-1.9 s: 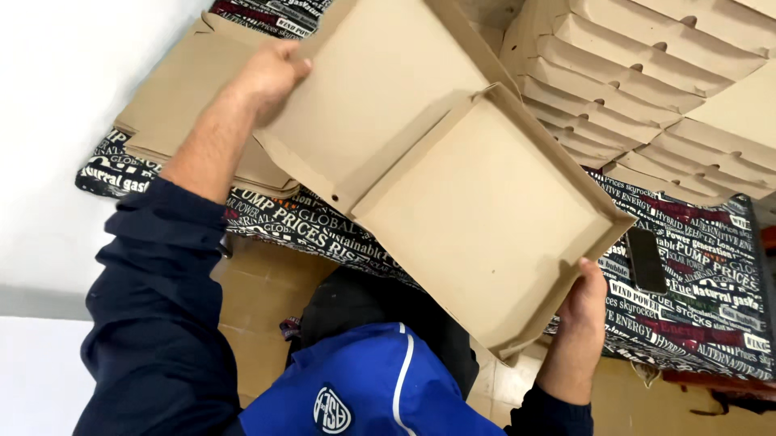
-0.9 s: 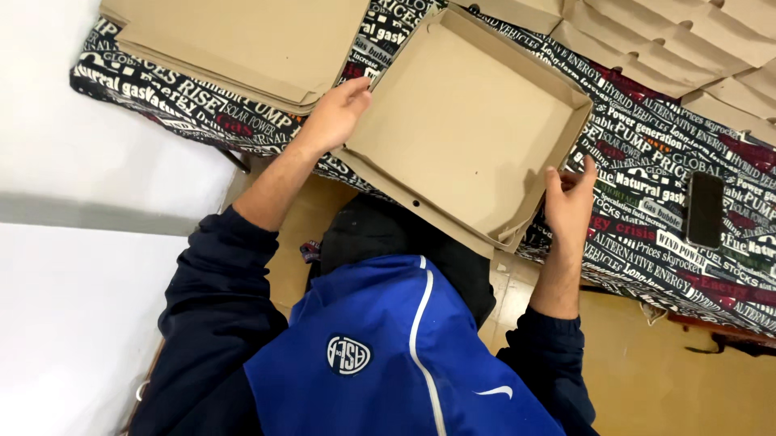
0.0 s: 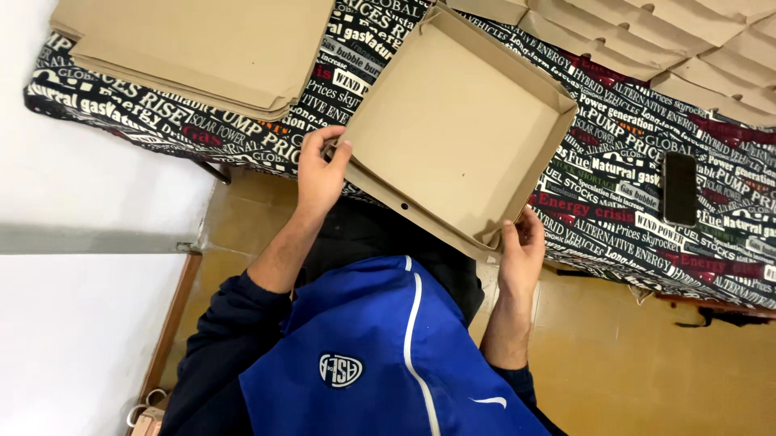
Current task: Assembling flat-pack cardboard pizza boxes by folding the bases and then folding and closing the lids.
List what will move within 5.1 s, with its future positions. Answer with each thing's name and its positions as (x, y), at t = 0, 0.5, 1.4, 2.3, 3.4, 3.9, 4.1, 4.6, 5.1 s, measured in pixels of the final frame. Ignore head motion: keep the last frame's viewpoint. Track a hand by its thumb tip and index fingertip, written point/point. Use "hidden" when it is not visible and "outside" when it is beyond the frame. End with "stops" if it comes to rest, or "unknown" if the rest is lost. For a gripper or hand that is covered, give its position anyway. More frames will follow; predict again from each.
brown cardboard pizza box: (458, 131) (453, 130) (438, 160) (423, 158) (434, 164) (504, 149) (499, 152) (479, 156) (446, 153)
left hand: (347, 143)/(342, 130) (347, 121)/(313, 100) (387, 237)/(359, 199) (318, 225)/(315, 177) (377, 197)/(362, 162) (417, 209)/(399, 167) (397, 203)/(393, 175) (363, 182)/(365, 159) (391, 212)/(362, 185)
right hand: (504, 224)/(521, 208) (460, 230)/(461, 229) (441, 221)/(422, 207) (552, 246)/(517, 225) (504, 232)/(487, 219) (507, 218)/(496, 208) (503, 223)/(489, 213) (517, 237)/(505, 218) (464, 250)/(452, 211)

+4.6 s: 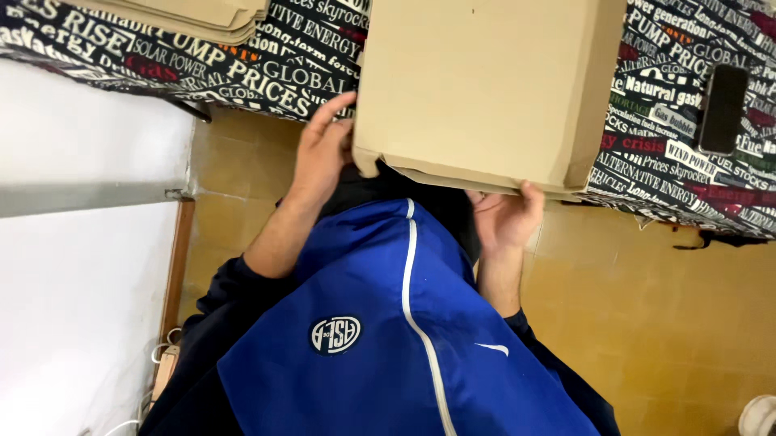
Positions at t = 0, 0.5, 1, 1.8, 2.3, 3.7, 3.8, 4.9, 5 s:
brown cardboard pizza box: (485, 85) (447, 82) (429, 67) (450, 61) (456, 98) hidden outside outside outside
left hand: (348, 122)/(348, 93) (383, 157)/(348, 124) (318, 89)/(312, 75) (370, 181)/(349, 135) (370, 125)/(375, 117) unknown
right hand: (525, 181)/(512, 158) (466, 199)/(452, 153) (493, 135)/(484, 131) (428, 166)/(438, 155) (503, 207)/(507, 180) (488, 192)/(470, 180) (487, 192)/(471, 180) outside outside

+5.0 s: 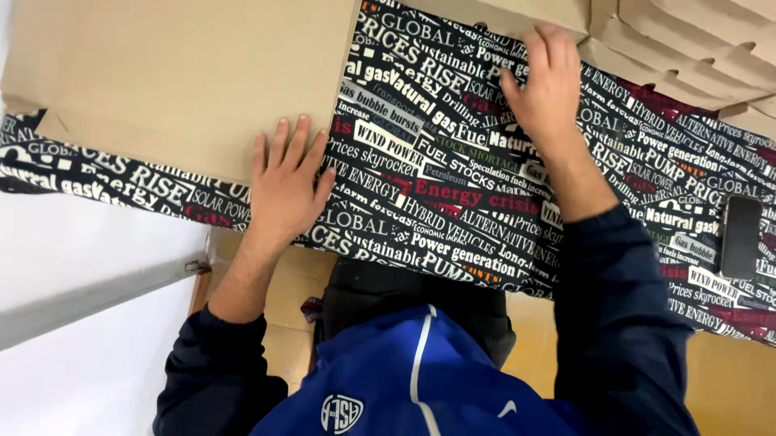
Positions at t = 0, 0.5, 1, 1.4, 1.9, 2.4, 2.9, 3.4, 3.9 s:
brown cardboard pizza box: (179, 75) (174, 53) (172, 64) (176, 91) stops
brown cardboard pizza box: (509, 15) outside (468, 12) (471, 130) (502, 315) (476, 355) (488, 361) (624, 389) (568, 290)
left hand: (332, 168)/(324, 132) (330, 164)/(322, 129) (331, 171)/(321, 135) (388, 196)/(383, 169) (306, 282)/(322, 286) (239, 348)/(256, 359) (249, 389)/(216, 393) (451, 343)/(452, 343) (434, 265)/(436, 234)
right hand: (504, 66)/(524, 33) (482, 16)/outside (477, 40)/outside (548, 169)/(561, 129) outside (760, 282)/(753, 282) (655, 267)/(651, 252) (718, 420)/(685, 334) (591, 312)/(615, 287)

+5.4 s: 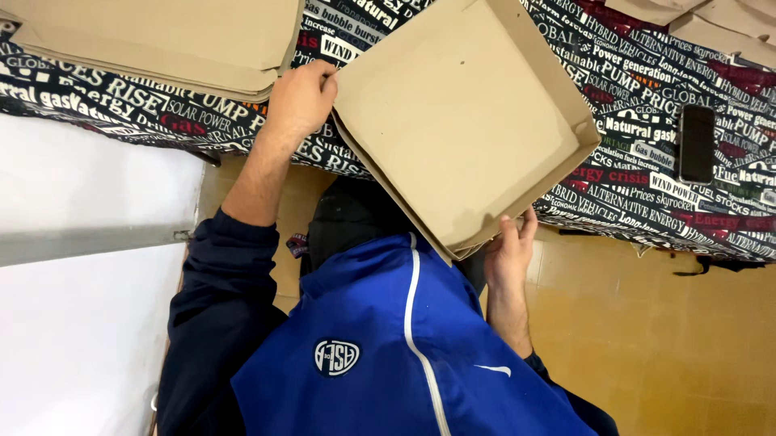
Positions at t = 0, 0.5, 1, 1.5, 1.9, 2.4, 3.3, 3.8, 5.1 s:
brown cardboard pizza box: (463, 124) (460, 129) (461, 123) (456, 128) (406, 121) (449, 130) (523, 107) (505, 95) (500, 153)
left hand: (329, 78)/(336, 74) (324, 116)/(321, 94) (384, 212)/(354, 178) (358, 207)/(361, 185) (358, 197)/(337, 175) (364, 154)/(354, 124) (435, 201)/(406, 147) (414, 188)/(389, 147) (314, 115)/(349, 111)
right hand: (505, 218)/(525, 206) (513, 208)/(505, 203) (457, 200)/(454, 198) (493, 210)/(482, 202) (524, 228)/(494, 207) (506, 189)/(508, 181) (530, 169)/(515, 149) (511, 173)/(503, 160) (566, 229)/(570, 198)

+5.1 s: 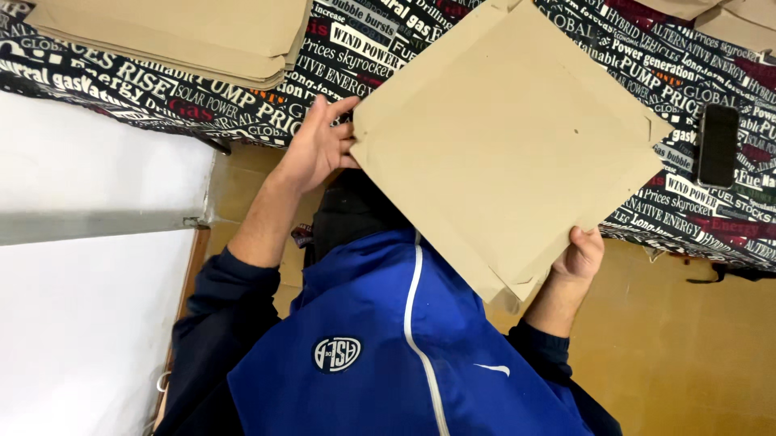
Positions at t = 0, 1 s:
brown cardboard pizza box: (509, 148) (465, 118)
left hand: (321, 103)/(357, 101) (351, 142)/(367, 121)
right hand: (575, 229)/(580, 197) (646, 181)/(597, 109)

